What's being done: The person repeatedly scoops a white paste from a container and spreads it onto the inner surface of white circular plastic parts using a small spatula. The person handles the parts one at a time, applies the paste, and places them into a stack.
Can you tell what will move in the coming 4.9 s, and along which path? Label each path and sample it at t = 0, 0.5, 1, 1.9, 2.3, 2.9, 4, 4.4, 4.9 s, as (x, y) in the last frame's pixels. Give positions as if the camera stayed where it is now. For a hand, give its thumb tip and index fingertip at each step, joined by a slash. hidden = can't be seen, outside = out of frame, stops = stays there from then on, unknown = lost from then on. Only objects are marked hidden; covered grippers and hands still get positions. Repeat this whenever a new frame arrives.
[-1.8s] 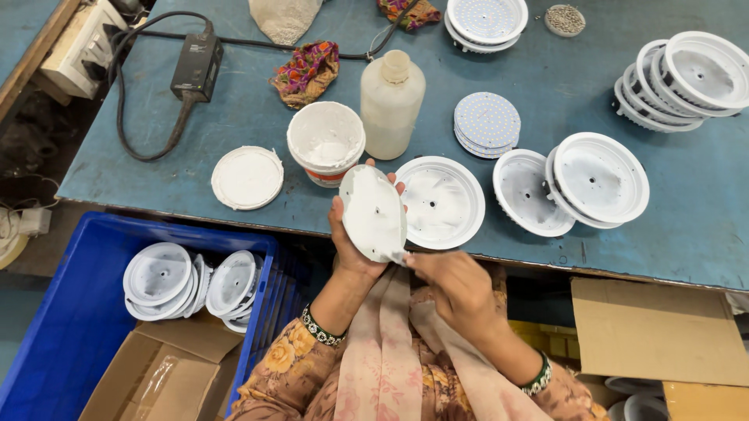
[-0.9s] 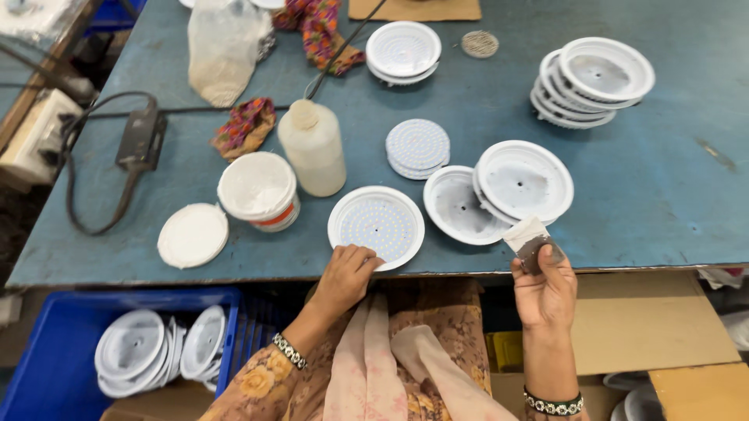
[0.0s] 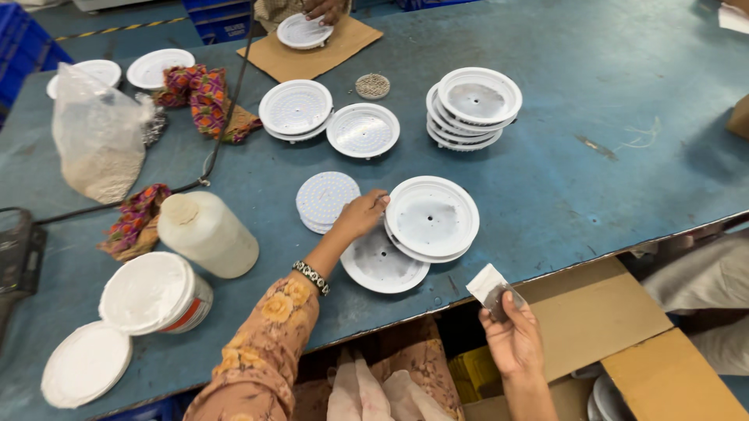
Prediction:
small metal spatula: (494, 291) (430, 253) (427, 240) (287, 303) (279, 303) (312, 312) (307, 309) (311, 330) (270, 303)
white round plastic housing: (384, 254) (376, 247) (330, 299) (315, 308) (306, 310) (304, 308) (300, 311) (304, 308) (312, 298)
left hand: (386, 199)/(383, 188) (350, 256)/(332, 244) (289, 296)/(293, 288) (264, 300)/(266, 291) (259, 298)/(263, 290) (256, 298)/(260, 289) (255, 299)/(260, 290) (260, 298)/(263, 287) (263, 287)/(270, 280)
right hand: (511, 297)/(506, 292) (449, 255)/(444, 246) (439, 240)/(438, 232) (303, 324)/(284, 315) (312, 301)/(287, 297) (337, 323)/(318, 319) (327, 301)/(311, 298) (340, 335)/(318, 329) (278, 303)/(274, 299)

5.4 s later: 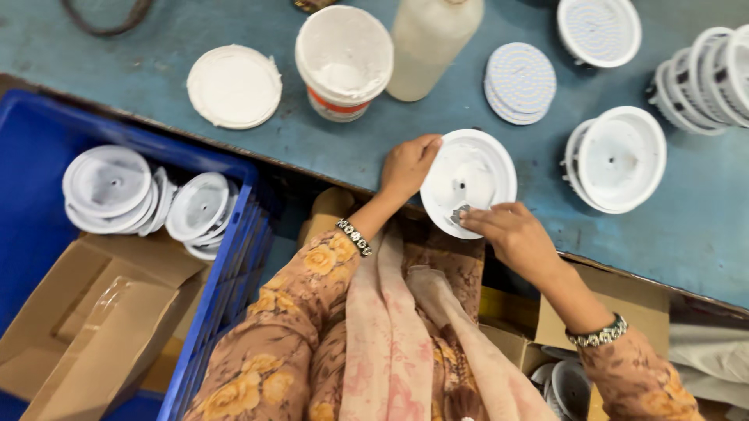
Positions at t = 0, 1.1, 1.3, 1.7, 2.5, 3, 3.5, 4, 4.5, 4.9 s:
small metal spatula: (460, 214) (521, 192) (525, 183) (494, 173) (495, 178) (534, 177) (581, 163) (595, 220) (597, 218) (595, 110)
white round plastic housing: (466, 184) (477, 171) (481, 183) (476, 191) (480, 186) (479, 185) (487, 179) stops
round LED plate: (521, 78) (521, 78) (521, 78) (521, 78) (521, 78) (521, 78) (521, 78) (525, 89) (579, 83) (425, 177)
left hand: (439, 140)/(440, 139) (439, 206)/(433, 201) (439, 166)/(425, 153) (454, 163)/(447, 150) (457, 158)/(450, 145) (459, 153)/(450, 143) (493, 150)/(488, 114) (543, 127)/(546, 61) (599, 109)/(588, 50) (382, 138)/(446, 139)
right hand: (489, 228)/(466, 218) (536, 200)/(535, 190) (533, 188)/(531, 176) (504, 184)/(502, 173) (520, 193)/(502, 181) (544, 194)/(543, 182) (600, 178)/(599, 168) (615, 228)/(606, 219) (619, 230)/(611, 223) (624, 123)/(617, 112)

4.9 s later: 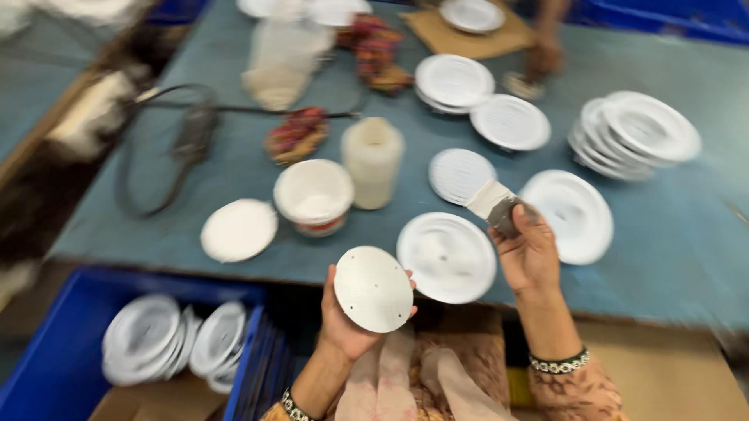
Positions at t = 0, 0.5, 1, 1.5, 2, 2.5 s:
small metal spatula: (496, 207) (308, 193) (316, 192) (320, 201) (315, 192) (326, 190)
round LED plate: (373, 288) (293, 280) (300, 259) (300, 260) (302, 256) (293, 261)
left hand: (326, 265)/(384, 253) (257, 270)/(306, 250) (263, 253)/(312, 236) (264, 252)/(312, 236) (264, 251)/(312, 233) (251, 255)/(312, 230)
right hand: (521, 213)/(513, 206) (307, 195)/(303, 190) (314, 200)/(312, 195) (320, 198)/(317, 199) (314, 198)/(310, 194) (331, 189)/(323, 185)

